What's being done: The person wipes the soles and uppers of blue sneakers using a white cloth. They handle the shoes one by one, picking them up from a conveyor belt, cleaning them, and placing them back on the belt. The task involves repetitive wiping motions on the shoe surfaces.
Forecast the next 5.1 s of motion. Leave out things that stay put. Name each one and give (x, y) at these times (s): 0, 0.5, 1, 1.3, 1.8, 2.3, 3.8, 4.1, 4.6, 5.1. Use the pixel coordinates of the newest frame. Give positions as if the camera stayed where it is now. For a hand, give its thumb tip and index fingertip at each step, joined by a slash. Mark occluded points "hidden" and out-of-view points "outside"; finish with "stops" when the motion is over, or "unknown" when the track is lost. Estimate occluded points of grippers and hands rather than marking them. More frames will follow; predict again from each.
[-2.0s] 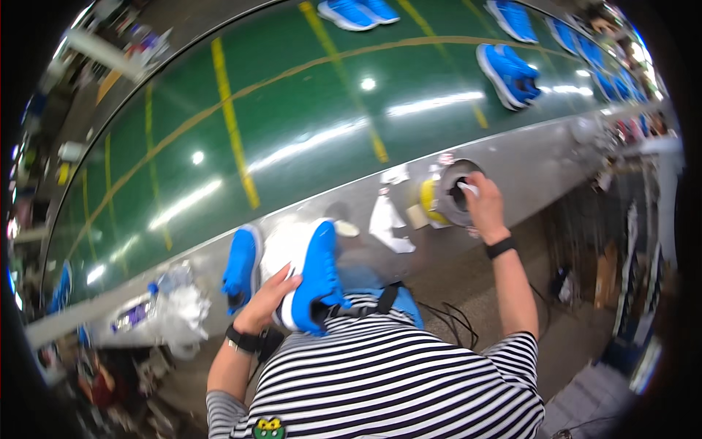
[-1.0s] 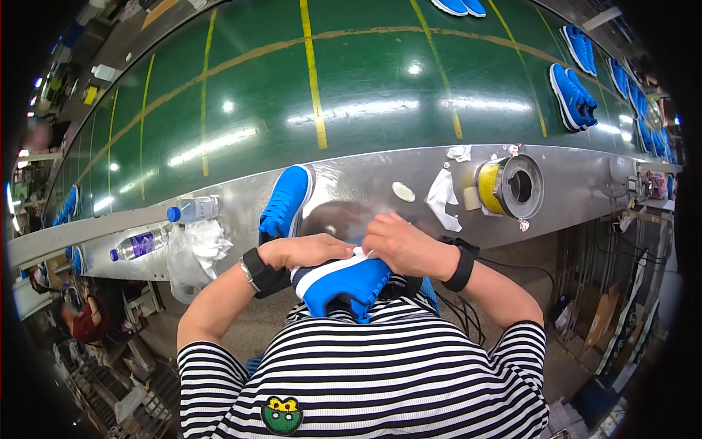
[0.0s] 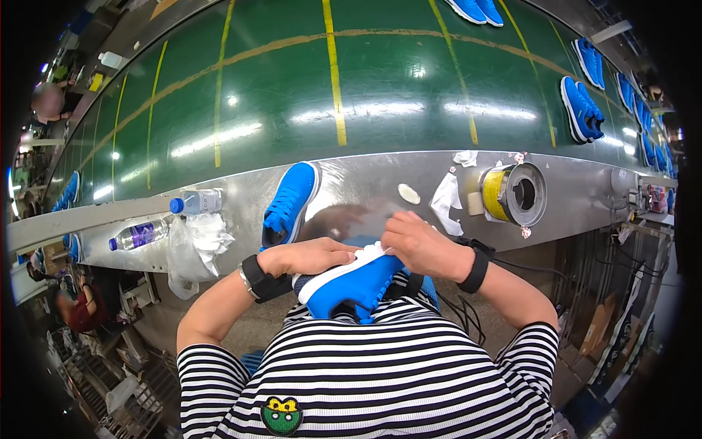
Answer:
blue sneaker with white sole: (348, 283) (345, 258) (346, 258) (309, 210) (314, 210) (336, 185) (358, 201) (359, 194) (364, 191) (353, 185)
blue sneaker with white sole: (291, 205) (291, 205) (291, 205) (291, 205) (291, 205) (291, 205) (304, 199) (305, 198) (303, 192) (303, 192)
small white cloth: (381, 248) (444, 207) (391, 222) (411, 193) (368, 180) (368, 207) (421, 198) stops
left hand: (355, 258)/(358, 255) (332, 246)/(345, 234) (334, 255)/(338, 229) (292, 207)/(332, 207) (299, 203)/(343, 203) (319, 183)/(345, 180) (292, 225)/(300, 216) (294, 226)/(302, 217) (292, 218)/(287, 189) (303, 228)/(274, 194)
right hand: (387, 254)/(386, 250) (431, 213)/(431, 209) (382, 206)/(386, 206) (411, 174)/(411, 174) (352, 166)/(353, 161) (358, 205)/(358, 200) (368, 224)/(364, 207) (369, 219)/(365, 199) (371, 210)/(372, 190) (361, 222)/(378, 182)

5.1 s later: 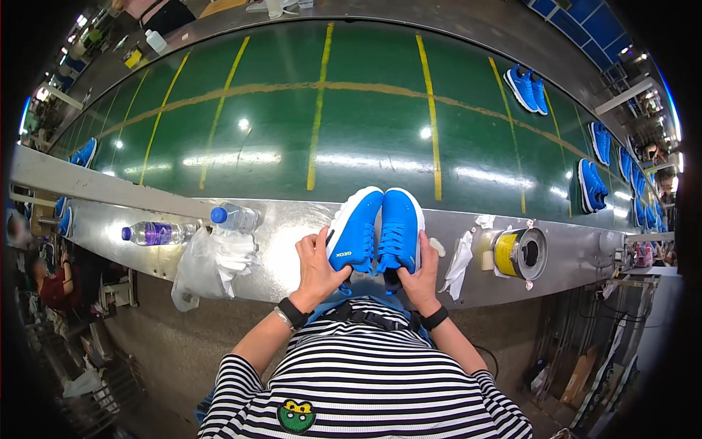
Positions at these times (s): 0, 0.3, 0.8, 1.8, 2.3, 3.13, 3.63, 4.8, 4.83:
blue sneaker with white sole: (354, 232) (351, 245) (344, 246) (335, 229) (337, 229) (343, 226) (348, 232) (356, 226) (356, 226)
left hand: (346, 266)/(326, 228) (342, 254)/(331, 237) (330, 235)/(330, 232) (313, 214)/(331, 220) (313, 218)/(334, 222) (321, 222)/(347, 223) (323, 227)/(351, 232) (391, 257)/(388, 219) (391, 258)/(386, 220)
right hand: (400, 267)/(422, 234) (396, 256)/(418, 229) (421, 242)/(411, 241) (421, 229)/(408, 227) (424, 235)/(406, 233) (422, 236)/(397, 234) (414, 246)/(396, 241) (454, 252)/(457, 247) (456, 252)/(460, 247)

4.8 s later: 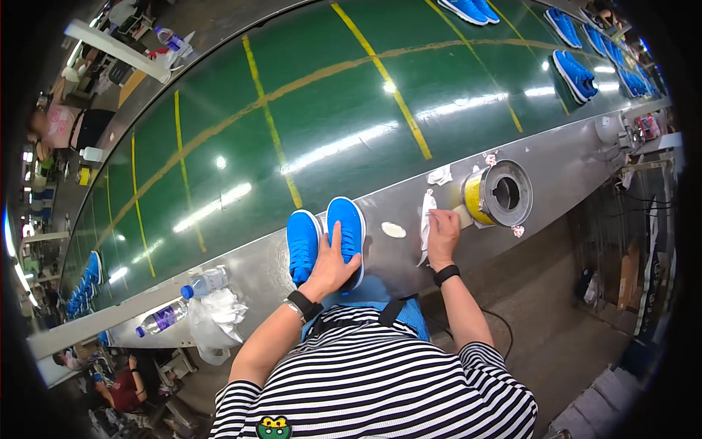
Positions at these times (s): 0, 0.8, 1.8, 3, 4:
blue sneaker with white sole: (347, 238) (346, 233) (345, 235) (345, 231) (480, 82)
blue sneaker with white sole: (304, 246) (304, 246) (304, 246) (316, 255) (456, 93)
small white cloth: (428, 216) (353, 206) (331, 203) (414, 223) (414, 223)
left hand: (356, 258)/(334, 222) (351, 265)/(340, 226) (357, 264)/(343, 226) (306, 263)/(318, 258) (361, 361)/(359, 364)
right hand: (431, 218)/(432, 212) (358, 208)/(357, 208) (339, 208)/(335, 207) (347, 289)/(342, 268) (497, 163)/(486, 145)

